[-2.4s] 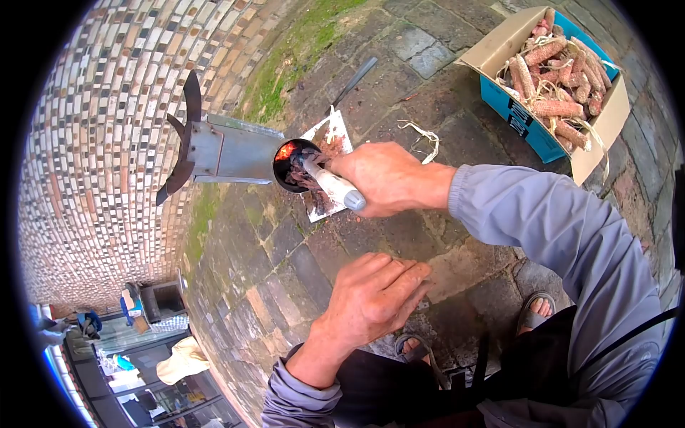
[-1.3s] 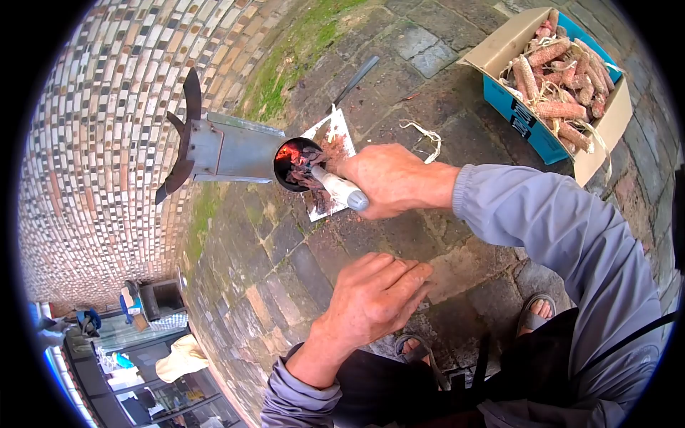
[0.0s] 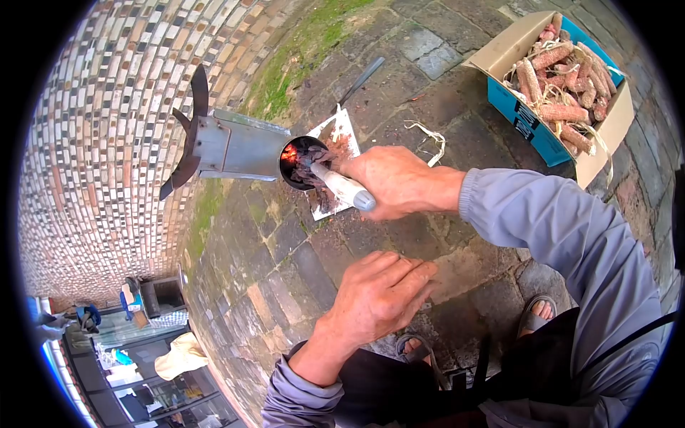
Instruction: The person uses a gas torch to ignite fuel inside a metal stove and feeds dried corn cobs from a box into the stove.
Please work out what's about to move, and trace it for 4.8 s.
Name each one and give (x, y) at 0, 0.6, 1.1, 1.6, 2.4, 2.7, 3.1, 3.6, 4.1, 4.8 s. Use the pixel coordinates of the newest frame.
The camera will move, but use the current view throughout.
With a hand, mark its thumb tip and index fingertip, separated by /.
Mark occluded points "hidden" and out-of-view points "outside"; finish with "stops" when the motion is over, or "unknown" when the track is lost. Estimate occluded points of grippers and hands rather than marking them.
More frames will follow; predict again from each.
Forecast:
right hand: (366, 202)/(361, 190) (363, 201)/(360, 189) (365, 202)/(360, 188) (366, 206)/(354, 183) stops

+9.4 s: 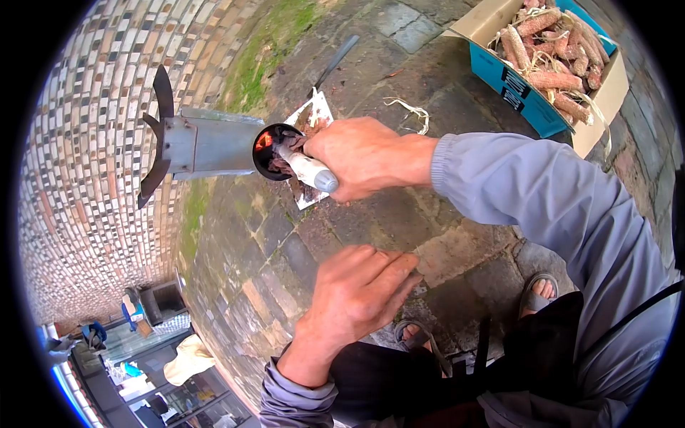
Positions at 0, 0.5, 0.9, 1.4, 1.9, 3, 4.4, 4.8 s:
left hand: (408, 280)/(410, 261) (410, 281)/(410, 259) (403, 285)/(405, 264) (401, 289)/(402, 268) (402, 291)/(400, 270) (401, 292)/(399, 273) stops
right hand: (339, 185)/(330, 168) (326, 183)/(320, 163) (320, 179)/(315, 163) (323, 184)/(317, 166) (327, 185)/(319, 165) (329, 179)/(320, 162) stops

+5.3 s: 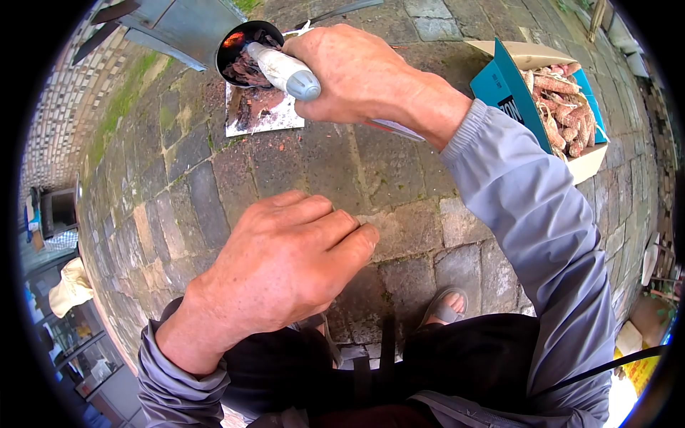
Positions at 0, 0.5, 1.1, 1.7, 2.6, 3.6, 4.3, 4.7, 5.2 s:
gas torch with butane canister: (290, 74) (291, 74) (298, 80) (301, 81) (297, 82) (283, 85) (326, 135) (322, 139) (336, 120)
right hand: (304, 101)/(302, 77) (300, 104)/(303, 81) (300, 108)/(306, 89) (302, 108)/(307, 87) (302, 113)/(298, 80) (299, 113)/(302, 89) (299, 115)/(303, 97) (297, 112)/(307, 88) (314, 134)/(328, 98)

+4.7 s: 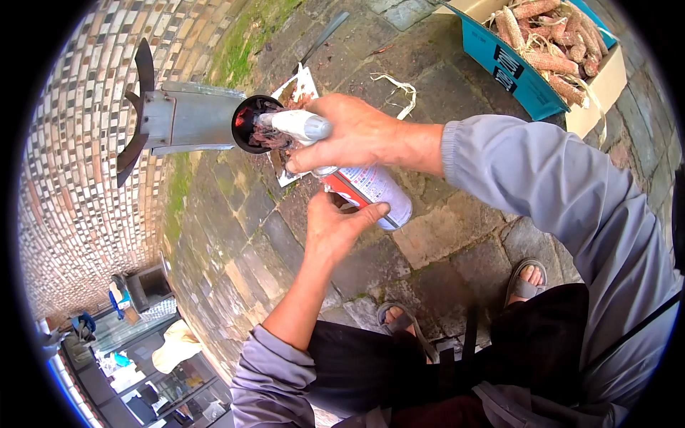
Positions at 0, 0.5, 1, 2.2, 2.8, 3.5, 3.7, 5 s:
gas torch with butane canister: (337, 174) (340, 155) (331, 153) (317, 146) (316, 145) (309, 150) (313, 158) (318, 143)
dried corn cob with husk strand: (550, 62) (550, 62) (550, 62) (550, 62) (550, 62) hidden hidden (537, 5)
left hand: (386, 208)/(362, 185) (383, 205)/(356, 184) (372, 200)/(342, 177) (357, 234)/(343, 208) (359, 234)/(344, 212) (580, 84)/(584, 48) (563, 100)/(577, 72) outside
right hand: (301, 167)/(308, 139) (316, 181)/(327, 139) (315, 188)/(329, 151) (302, 183)/(321, 139) (301, 185)/(317, 139) (316, 191)/(323, 151) (319, 191)/(325, 150) (312, 177)/(315, 141)

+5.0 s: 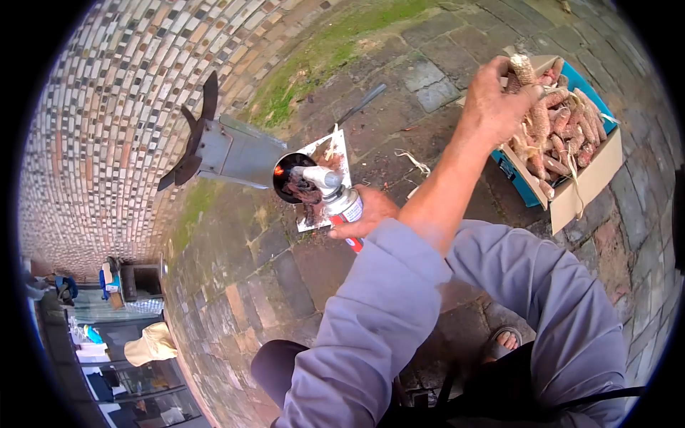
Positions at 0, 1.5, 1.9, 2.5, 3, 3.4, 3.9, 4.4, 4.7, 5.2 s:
gas torch with butane canister: (344, 207) (348, 200) (347, 200) (350, 195) (349, 199) (342, 210) (346, 208) (351, 202) (360, 201) (357, 210)
dried corn cob with husk strand: (537, 116) (167, 138) (165, 131) (176, 146) (176, 146) (176, 146) hidden hidden hidden hidden
dried reddish corn cob: (523, 73) hidden hidden (148, 308) (142, 283) (118, 166) (148, 153) (180, 136) hidden hidden
left hand: (536, 87)/(514, 67) (156, 128)/(151, 131) (156, 121)/(154, 126) (148, 297)/(140, 286) (130, 282)/(126, 272) (115, 172)/(106, 169) (136, 155)/(129, 151) (136, 160)/(124, 157) (134, 165)/(131, 171) (315, 279)/(304, 281)
right hand: (334, 234)/(341, 203) (333, 229)/(344, 197) (333, 230)/(343, 197) (335, 222)/(340, 190) (334, 228)/(338, 191) (327, 239)/(337, 203) (331, 237)/(337, 202) (337, 233)/(345, 199) (346, 229)/(354, 195) (341, 237)/(351, 208)

